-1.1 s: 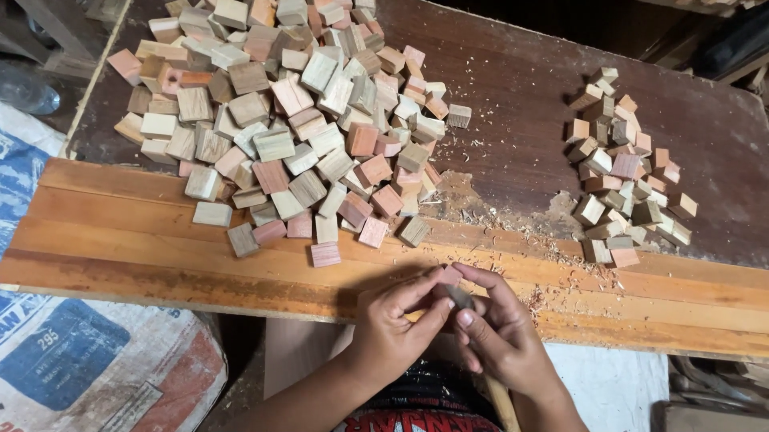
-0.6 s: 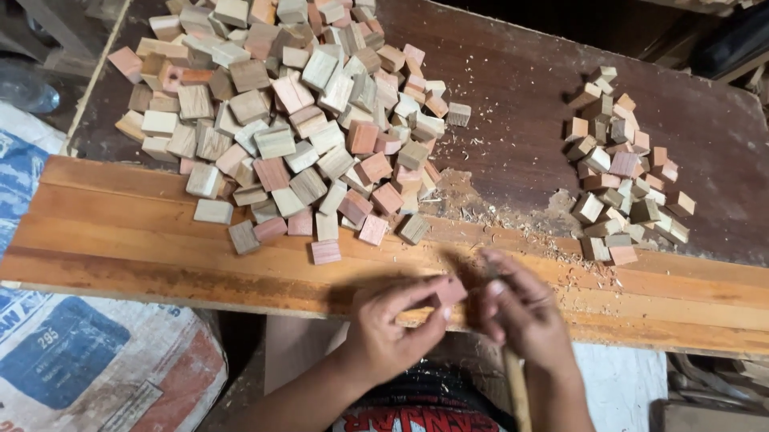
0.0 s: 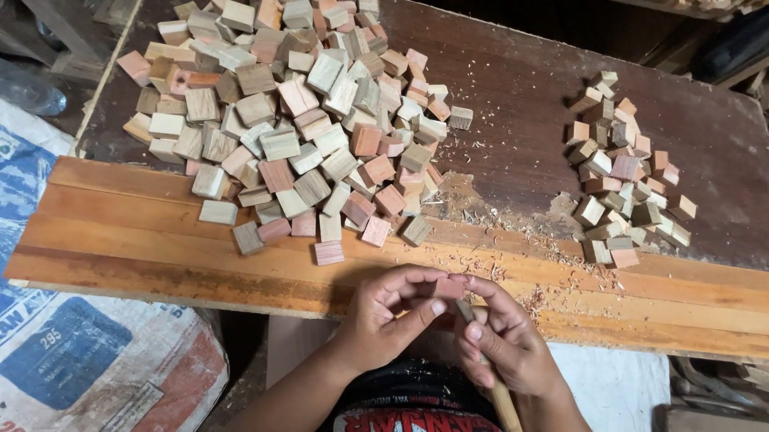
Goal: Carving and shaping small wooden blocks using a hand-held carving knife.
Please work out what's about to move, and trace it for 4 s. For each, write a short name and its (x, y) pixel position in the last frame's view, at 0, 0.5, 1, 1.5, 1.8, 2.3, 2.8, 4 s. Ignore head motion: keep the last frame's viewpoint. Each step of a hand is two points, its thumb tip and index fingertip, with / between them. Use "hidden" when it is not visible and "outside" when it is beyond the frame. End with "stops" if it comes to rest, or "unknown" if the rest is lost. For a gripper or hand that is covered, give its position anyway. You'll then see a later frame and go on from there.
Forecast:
carving knife with wooden handle: (495, 379) (497, 380) (498, 370) (502, 371) (497, 377) (504, 369) (505, 364) (511, 343)
pink wooden block: (449, 288) (454, 286) (442, 278) (457, 293) (458, 281) (450, 286) (451, 301) (351, 124)
left hand: (442, 308)/(447, 278) (443, 302)/(450, 274) (450, 303)/(449, 262) (453, 314)/(455, 282) (450, 305)/(452, 273) (451, 308)/(453, 260) (452, 320)/(452, 290) (360, 129)/(354, 110)
right hand: (468, 329)/(457, 284) (470, 330)/(460, 283) (478, 319)/(469, 282) (478, 314)/(468, 284) (468, 325)/(458, 276) (482, 313)/(472, 264) (488, 306)/(481, 268) (498, 287)/(499, 231)

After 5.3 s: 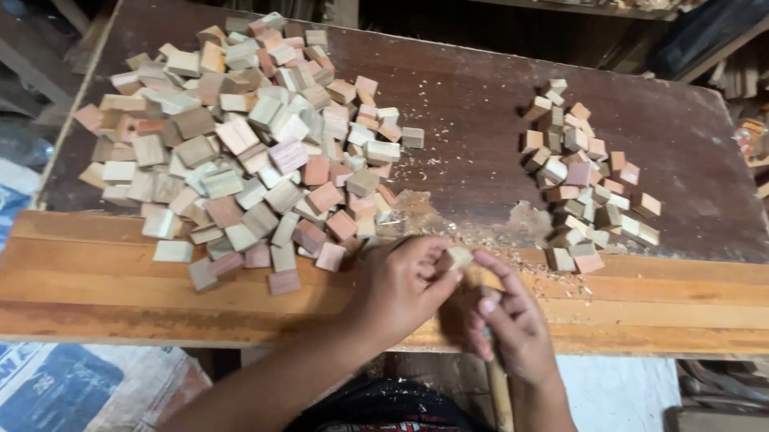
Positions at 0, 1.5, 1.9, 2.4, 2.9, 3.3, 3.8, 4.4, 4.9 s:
carving knife with wooden handle: (495, 365) (460, 400) (458, 400) (455, 396) (444, 407) (452, 400) (448, 400) (459, 388) (450, 396)
pale beige wooden block: (455, 259) (408, 311) (403, 317) (393, 311) (396, 311) (397, 313) (387, 305) (389, 337) (381, 300)
left hand: (457, 272)/(451, 245) (406, 324)/(403, 301) (396, 327)/(403, 300) (406, 335)/(398, 296) (393, 337)/(393, 300) (393, 340)/(394, 305) (391, 324)/(394, 290) (391, 361)/(399, 317) (387, 318)/(380, 285)
right hand: (481, 304)/(478, 254) (430, 337)/(415, 295) (432, 344)/(419, 308) (434, 345)/(419, 313) (418, 356)/(407, 297) (427, 338)/(414, 306) (421, 343)/(411, 301) (444, 322)/(432, 288) (430, 337)/(421, 293)

